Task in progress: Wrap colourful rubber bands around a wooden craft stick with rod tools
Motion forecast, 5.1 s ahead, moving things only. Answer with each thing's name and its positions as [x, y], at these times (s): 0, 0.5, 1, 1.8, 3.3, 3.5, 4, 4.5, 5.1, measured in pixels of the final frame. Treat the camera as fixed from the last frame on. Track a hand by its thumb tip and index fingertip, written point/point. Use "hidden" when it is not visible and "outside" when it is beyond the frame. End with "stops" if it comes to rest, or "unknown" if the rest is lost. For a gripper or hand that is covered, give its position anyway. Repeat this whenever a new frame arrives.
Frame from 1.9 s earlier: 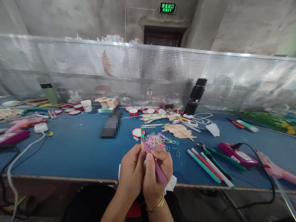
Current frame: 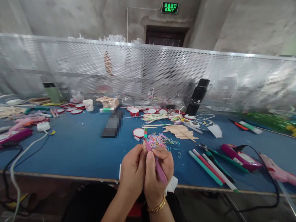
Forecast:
purple marker-like rod: [156, 163] [156, 163] [157, 164] [156, 163] [162, 155] [162, 155] [162, 156] [160, 153] [159, 158]
left hand: [147, 149]/[147, 161] [146, 149]/[146, 161] [145, 148]/[146, 160] [145, 148]/[145, 159] [149, 151]/[154, 156] [148, 151]/[153, 157] [149, 152]/[153, 160] [148, 149]/[150, 157] [147, 146]/[148, 153]
right hand: [152, 153]/[151, 156] [152, 153]/[151, 156] [153, 154]/[152, 157] [152, 153]/[151, 155] [151, 146]/[156, 145] [151, 146]/[156, 145] [150, 146]/[157, 145] [153, 144]/[157, 142] [153, 146]/[151, 147]

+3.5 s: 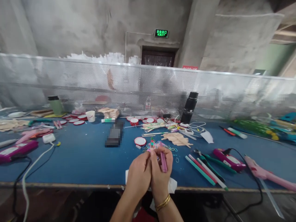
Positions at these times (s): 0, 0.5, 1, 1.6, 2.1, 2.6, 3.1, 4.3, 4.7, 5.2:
wooden craft stick with coloured stripes: [152, 148] [151, 149] [148, 148] [145, 145] stops
purple marker-like rod: [163, 159] [163, 160] [161, 158] [160, 162] [159, 160] stops
left hand: [151, 157]/[155, 162] [151, 158]/[155, 164] [150, 155]/[153, 162] [149, 152]/[150, 159] [151, 150]/[151, 156] [149, 150]/[148, 158] stops
right hand: [153, 152]/[157, 151] [152, 152]/[158, 151] [155, 150]/[158, 148] [155, 151]/[153, 153] stops

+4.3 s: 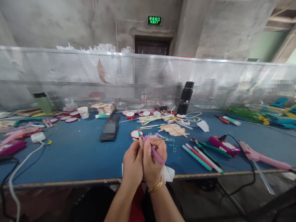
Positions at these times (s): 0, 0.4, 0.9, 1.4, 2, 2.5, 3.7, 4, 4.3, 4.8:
wooden craft stick with coloured stripes: [140, 138] [141, 138] [141, 138] [140, 138] [141, 139] [141, 138] [141, 138] [143, 140] [143, 140] [146, 142]
left hand: [146, 143]/[147, 151] [146, 143]/[146, 152] [146, 143]/[147, 151] [146, 143]/[147, 151] [145, 145]/[147, 150] [146, 145]/[147, 152] [144, 145]/[147, 152] [144, 145]/[147, 157] [147, 146]/[148, 156] [148, 146]/[151, 156]
right hand: [149, 142]/[147, 145] [149, 142]/[147, 146] [150, 142]/[148, 145] [150, 142]/[148, 146] [150, 142]/[148, 145] [150, 144]/[148, 148] [151, 141]/[149, 138] [147, 140]/[148, 138] [146, 143]/[150, 139] [146, 145]/[152, 141]

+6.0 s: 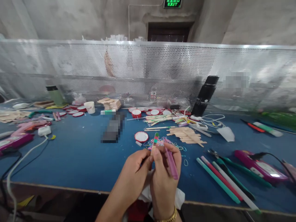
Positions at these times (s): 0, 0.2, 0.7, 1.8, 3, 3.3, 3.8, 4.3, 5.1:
wooden craft stick with coloured stripes: [154, 145] [148, 144] [144, 145] [145, 145] [143, 145] [144, 145] stops
purple marker-like rod: [170, 160] [174, 162] [164, 174] stops
left hand: [155, 154]/[154, 166] [150, 155]/[151, 166] [148, 157]/[150, 165] [146, 156]/[149, 165] [146, 157]/[149, 162] [147, 157]/[150, 164] stops
right hand: [157, 149]/[164, 146] [168, 153]/[168, 145] [157, 161]/[156, 162] stops

